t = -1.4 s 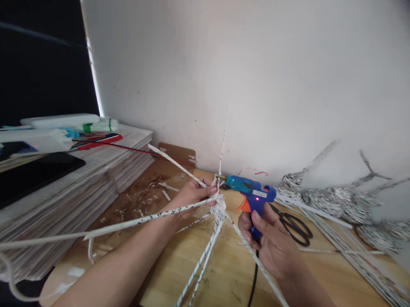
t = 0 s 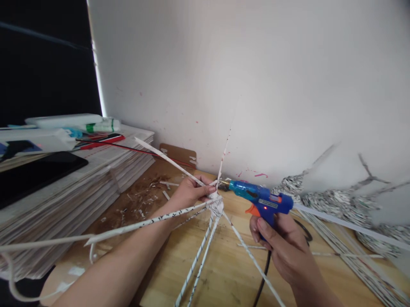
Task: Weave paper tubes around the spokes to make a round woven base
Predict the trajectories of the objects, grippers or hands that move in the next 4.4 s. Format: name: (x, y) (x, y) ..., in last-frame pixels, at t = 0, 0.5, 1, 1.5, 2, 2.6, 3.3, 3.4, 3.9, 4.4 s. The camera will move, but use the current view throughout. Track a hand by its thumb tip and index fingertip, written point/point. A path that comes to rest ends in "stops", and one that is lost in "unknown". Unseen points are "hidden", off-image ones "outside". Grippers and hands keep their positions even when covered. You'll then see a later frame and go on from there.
blue hot glue gun: (265, 201) (263, 203) (268, 207) (274, 211) (271, 214) (276, 219) (267, 230) (261, 235) (263, 237) (270, 240)
right hand: (259, 219)/(257, 215) (258, 221)/(257, 218) (260, 224)/(257, 219) (264, 228)/(260, 221) (263, 231)/(259, 222) (267, 238)/(265, 237) (264, 248)/(259, 220) (261, 251)/(255, 222) (261, 250)/(251, 231) (264, 251)/(257, 236)

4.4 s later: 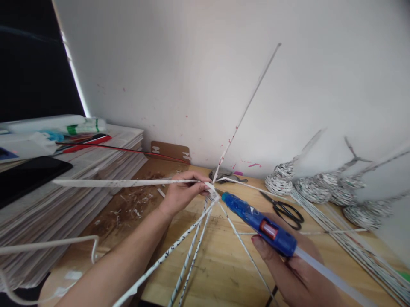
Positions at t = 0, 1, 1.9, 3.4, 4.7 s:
blue hot glue gun: (261, 225) (262, 223) (264, 223) (268, 221) (272, 216)
right hand: (256, 236)/(249, 222) (257, 233)/(251, 230) (259, 234)/(252, 229) (260, 235)/(254, 233) (260, 232)/(252, 215)

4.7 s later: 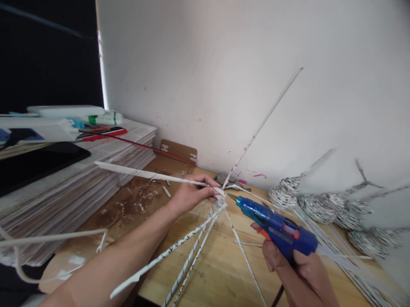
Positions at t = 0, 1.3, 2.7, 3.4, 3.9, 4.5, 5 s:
blue hot glue gun: (279, 229) (267, 223) (273, 224) (262, 218) (205, 191) (193, 178) (193, 178)
woven paper base with spokes: (218, 199) (220, 197) (218, 197) (209, 185) (215, 173) (229, 193) (223, 199)
long rolled paper tube: (320, 255) (320, 255) (320, 255) (320, 255) (320, 255) (320, 255) (348, 259)
left hand: (221, 190)/(218, 189) (220, 189)/(217, 187) (218, 188)/(215, 186) (208, 173)/(202, 172) (219, 158)/(209, 155) (236, 183)/(225, 179) (226, 189)/(220, 188)
right hand: (266, 243)/(257, 225) (257, 238)/(250, 228) (265, 238)/(262, 239) (259, 236)/(251, 221) (197, 196)/(197, 196) (222, 223)/(223, 223) (268, 223)/(265, 223)

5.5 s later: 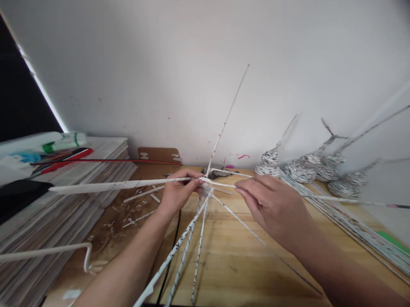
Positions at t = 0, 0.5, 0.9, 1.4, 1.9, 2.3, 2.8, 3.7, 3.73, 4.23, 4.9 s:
woven paper base with spokes: (206, 188) (207, 188) (208, 187) (209, 187) (207, 186) (207, 187) (207, 189) (208, 194) (208, 195) (206, 198) (204, 197)
long rolled paper tube: (314, 197) (315, 199) (311, 200) (306, 201) (299, 210) (293, 203) (293, 212) (295, 215) (295, 215) (306, 224) (303, 229)
left hand: (204, 179)/(202, 179) (204, 180)/(204, 178) (206, 183)/(207, 179) (206, 184)/(208, 180) (204, 183)/(207, 179) (205, 184)/(207, 180) (205, 189)/(211, 181) (206, 191)/(209, 181) (207, 192)/(209, 181) (209, 186)/(207, 185) (209, 185)/(206, 184)
right hand: (243, 191)/(238, 189) (241, 190)/(236, 190) (237, 190)/(235, 193) (227, 189)/(227, 191) (215, 189)/(214, 182) (211, 184)/(211, 185) (213, 189)/(210, 188) (216, 189)/(217, 192) (216, 189)/(217, 192) (225, 184)/(218, 183) (223, 181)/(224, 186)

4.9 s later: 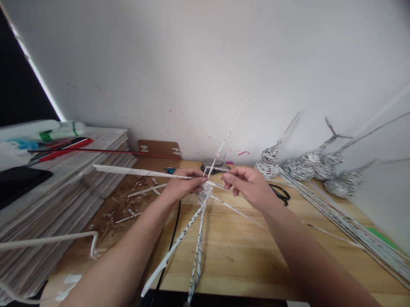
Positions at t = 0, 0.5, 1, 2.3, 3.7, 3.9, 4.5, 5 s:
woven paper base with spokes: (204, 190) (207, 194) hidden (209, 194) (208, 195) (204, 189) (208, 181) (213, 186)
long rolled paper tube: (301, 222) hidden hidden (302, 227) (306, 246) (295, 235) (302, 176) (307, 193)
right hand: (224, 175)/(224, 180) (165, 152)/(168, 156) (158, 148)/(173, 161) (217, 188)/(223, 194) (243, 185)/(234, 185) (238, 193)/(228, 197) (207, 179)/(210, 180) (213, 178)/(209, 178)

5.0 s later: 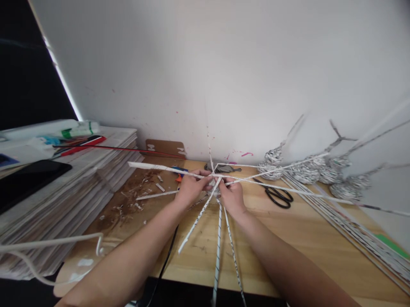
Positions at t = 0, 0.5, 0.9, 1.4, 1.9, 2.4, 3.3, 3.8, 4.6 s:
woven paper base with spokes: (215, 184) (227, 181) (226, 188) (229, 189) (228, 186) (231, 182) (248, 161) (227, 191) (228, 193)
long rolled paper tube: (307, 193) (337, 159) (335, 158) (345, 152) (346, 150) (354, 133) outside (278, 103) (285, 103)
left hand: (216, 177)/(211, 175) (228, 173)/(220, 170) (228, 180)/(219, 175) (231, 177)/(222, 173) (226, 171)/(217, 174) (224, 181)/(217, 173) (225, 197)/(224, 192) (204, 201)/(207, 200) (223, 186)/(222, 184)
right hand: (216, 177)/(212, 177) (228, 172)/(224, 174) (223, 178)/(219, 179) (224, 175)/(222, 180) (227, 171)/(228, 182) (234, 167)/(233, 178) (244, 137)/(238, 150) (220, 181)/(223, 187) (223, 180)/(224, 189)

